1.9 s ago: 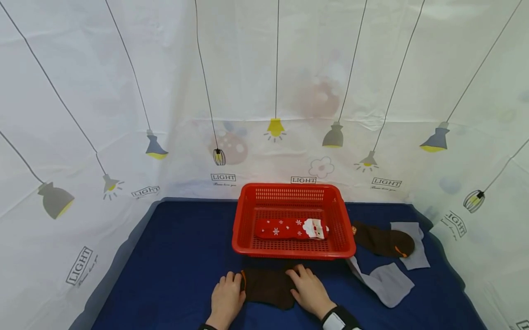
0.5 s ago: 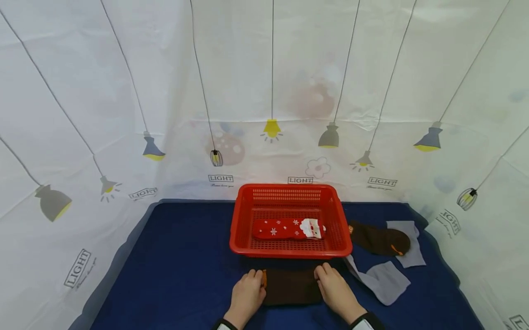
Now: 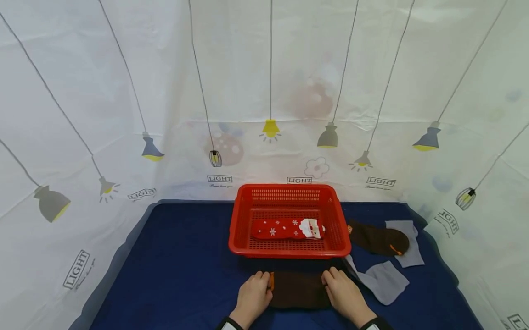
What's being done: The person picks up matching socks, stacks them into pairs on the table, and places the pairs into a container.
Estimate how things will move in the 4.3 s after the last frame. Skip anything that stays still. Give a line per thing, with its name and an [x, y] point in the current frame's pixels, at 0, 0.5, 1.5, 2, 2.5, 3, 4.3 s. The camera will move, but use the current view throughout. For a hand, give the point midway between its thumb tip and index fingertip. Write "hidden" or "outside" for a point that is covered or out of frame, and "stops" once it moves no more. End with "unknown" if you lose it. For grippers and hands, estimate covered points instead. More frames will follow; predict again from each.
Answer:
brown sock with orange markings: [298, 290] [286, 293] [287, 291] [290, 294] stops
left hand: [269, 283] [257, 284] [249, 280] [251, 283] [254, 282] stops
right hand: [323, 280] [309, 284] [317, 281] [323, 283] [326, 283] [333, 267] [359, 236]

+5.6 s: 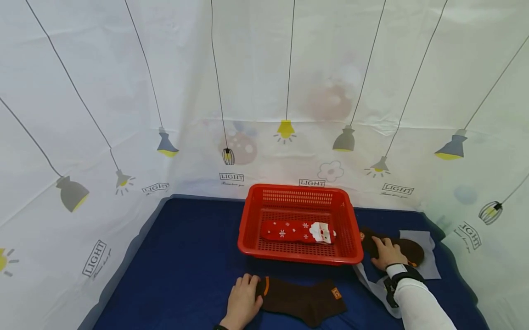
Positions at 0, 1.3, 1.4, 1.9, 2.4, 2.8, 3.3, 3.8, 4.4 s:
brown sock with orange markings: [392, 248] [389, 249] [390, 250] [394, 259] [390, 265] [372, 265] [347, 268] [312, 272] [291, 284]
right hand: [369, 245] [385, 249] [386, 250] [392, 259] [387, 265] [368, 267] [339, 270] [301, 271] [287, 278]

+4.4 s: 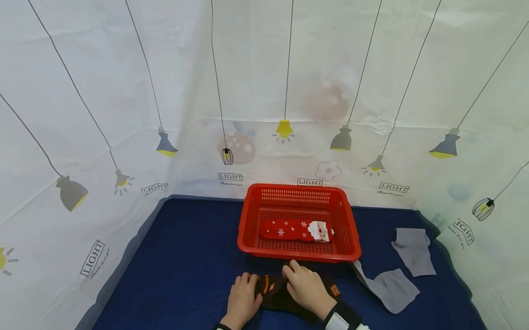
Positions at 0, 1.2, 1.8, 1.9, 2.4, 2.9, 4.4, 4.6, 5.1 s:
brown sock with orange markings: [291, 281] [297, 282] [300, 283] [300, 283] [300, 284] [296, 285] [292, 297] [296, 299] [302, 306]
left hand: [261, 282] [261, 282] [262, 282] [262, 282] [261, 282] [261, 282] [263, 282] [267, 284] [273, 289]
right hand: [287, 275] [271, 285] [273, 295] [273, 295] [279, 293] [270, 282] [269, 262] [279, 266] [305, 280]

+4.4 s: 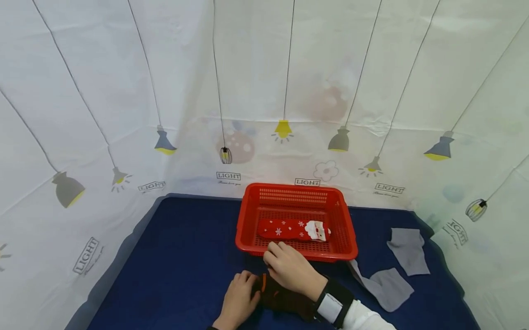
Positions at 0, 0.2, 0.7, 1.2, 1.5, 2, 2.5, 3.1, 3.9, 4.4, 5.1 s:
brown sock with orange markings: [289, 295] [294, 297] [300, 304] [305, 304] [307, 305] [309, 306] [309, 307] [309, 306] [299, 291] [294, 287] [296, 287]
left hand: [260, 281] [264, 283] [271, 288] [276, 292] [277, 291] [284, 296] [286, 297] [283, 297] [261, 284] [254, 284] [267, 283]
right hand: [267, 261] [276, 264] [303, 278] [323, 290] [326, 290] [322, 291] [323, 292] [326, 294] [325, 283] [323, 286] [319, 288]

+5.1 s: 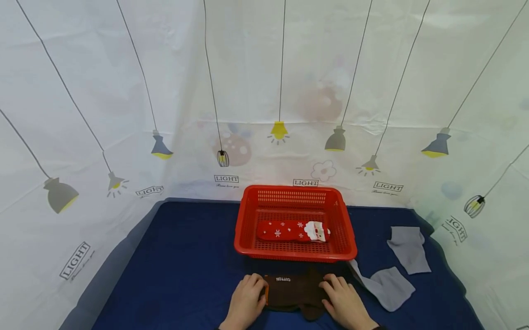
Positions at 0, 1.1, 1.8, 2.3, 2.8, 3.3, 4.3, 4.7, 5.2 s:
brown sock with orange markings: [296, 289] [297, 289] [299, 287] [300, 290] [300, 302] [299, 300] [297, 289] stops
left hand: [267, 285] [269, 290] [269, 286] [269, 289] [267, 301] [267, 298] [264, 278] [262, 275] [259, 272]
right hand: [319, 289] [321, 295] [326, 288] [329, 289] [329, 299] [327, 291] [320, 268] stops

